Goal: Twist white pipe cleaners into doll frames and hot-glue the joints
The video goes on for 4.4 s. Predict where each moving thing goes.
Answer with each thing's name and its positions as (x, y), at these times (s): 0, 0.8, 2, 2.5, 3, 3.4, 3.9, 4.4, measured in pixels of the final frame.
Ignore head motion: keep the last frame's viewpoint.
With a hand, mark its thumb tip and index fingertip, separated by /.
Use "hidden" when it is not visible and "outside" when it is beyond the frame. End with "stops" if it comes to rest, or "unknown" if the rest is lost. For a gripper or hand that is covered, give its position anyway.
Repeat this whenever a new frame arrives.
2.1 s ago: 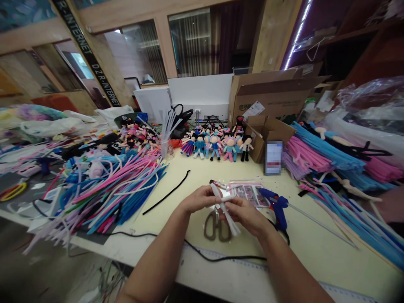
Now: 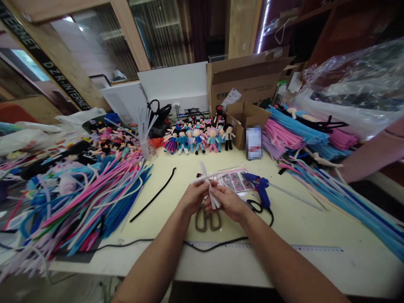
white pipe cleaner doll frame: (208, 183) (208, 182) (218, 185) (206, 175) (201, 172) (204, 174) (202, 173) (197, 171)
left hand: (211, 184)/(214, 184) (208, 181)/(211, 181) (218, 197)/(219, 192) (209, 181)/(209, 180) (204, 178)/(203, 179) (206, 179)/(206, 179) (205, 177)/(205, 179) (202, 176)/(201, 176)
right hand: (209, 189)/(206, 194) (205, 195)/(207, 199) (222, 179)/(221, 184) (221, 177)/(219, 179) outside (291, 156)/(285, 143) (262, 149)/(253, 134) (311, 102)/(307, 102)

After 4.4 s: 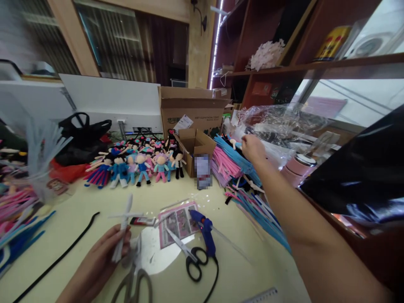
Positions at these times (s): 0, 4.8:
left hand: (130, 233)/(130, 231) (127, 245)/(133, 236)
right hand: (243, 141)/(242, 139) (248, 216)/(249, 210)

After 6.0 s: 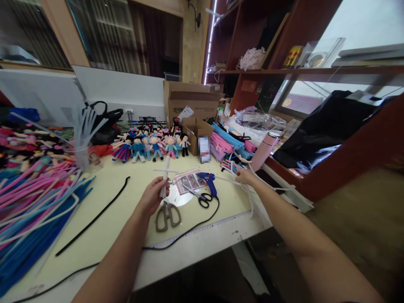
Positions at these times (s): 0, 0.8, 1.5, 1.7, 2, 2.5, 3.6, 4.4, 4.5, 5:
blue hot glue gun: (209, 179) (209, 179) (209, 179) (209, 180) (210, 171) (188, 176) (185, 181) stops
long curved white pipe cleaner: (250, 195) (264, 184) (236, 198) stops
right hand: (237, 180)/(235, 178) (251, 166)/(249, 165) (212, 186)/(213, 180) (204, 183)/(205, 183) (204, 174)/(206, 176) (181, 179)/(183, 179) (179, 184)/(183, 187) stops

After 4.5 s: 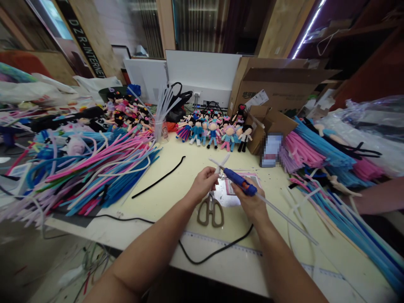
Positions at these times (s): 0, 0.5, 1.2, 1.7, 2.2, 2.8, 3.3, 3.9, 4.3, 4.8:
white pipe cleaner doll frame: (219, 168) (218, 168) (217, 167) (217, 168) (217, 168) (217, 168) (211, 165) (214, 167) (218, 168) (220, 170)
blue hot glue gun: (241, 183) (242, 183) (242, 182) (242, 182) (240, 181) (239, 182) (257, 179) (262, 189) (268, 192) (268, 192)
left hand: (220, 174)/(218, 174) (219, 174)/(218, 174) (219, 173)/(217, 174) (220, 172)/(218, 175) (220, 172)/(219, 174) (220, 172)/(219, 174) (215, 168)/(212, 170) (218, 171)/(215, 172) (220, 173)/(218, 173) (223, 177)/(219, 176)
right hand: (233, 184)/(236, 188) (233, 183)/(237, 187) (233, 184)/(238, 189) (233, 183)/(238, 188) (232, 183)/(237, 188) (231, 183)/(237, 188) (250, 178)/(250, 178) (254, 190)/(255, 188) (300, 202)/(292, 196) (306, 204)/(304, 203)

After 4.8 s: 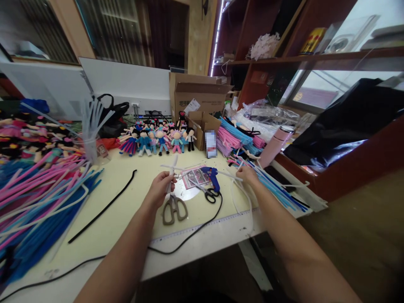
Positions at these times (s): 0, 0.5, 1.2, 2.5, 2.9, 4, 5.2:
white pipe cleaner doll frame: (172, 171) (176, 171) (175, 173) (177, 174) (175, 178) (175, 179) (179, 180)
short white pipe cleaner: (239, 169) (265, 146) (181, 173) (185, 173) (182, 175) (182, 174) (186, 178)
right hand: (238, 175)/(238, 175) (266, 157)/(265, 154) (186, 175)/(189, 177) (184, 176)/(190, 179) (184, 176)/(190, 180) (182, 177)/(190, 182) (183, 178)/(185, 178)

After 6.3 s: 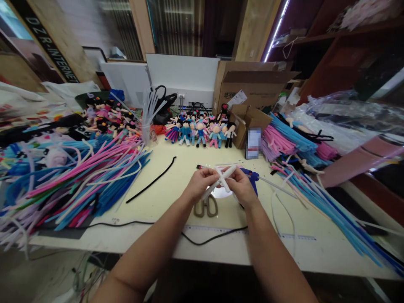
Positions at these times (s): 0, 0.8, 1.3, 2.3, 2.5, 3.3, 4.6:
white pipe cleaner doll frame: (220, 178) (222, 177) (220, 180) (219, 179) (218, 178) (218, 185) (211, 181)
left hand: (221, 176)/(219, 177) (221, 180)/(220, 176) (219, 180)/(218, 179) (219, 179)/(217, 178) (219, 179)/(217, 178) (221, 185)/(220, 182) (260, 125)/(263, 109)
right hand: (224, 179)/(223, 170) (224, 178)/(223, 175) (222, 181)/(222, 177) (221, 178)/(221, 175) (221, 179)/(221, 175) (222, 183)/(220, 178) (213, 181)/(211, 178)

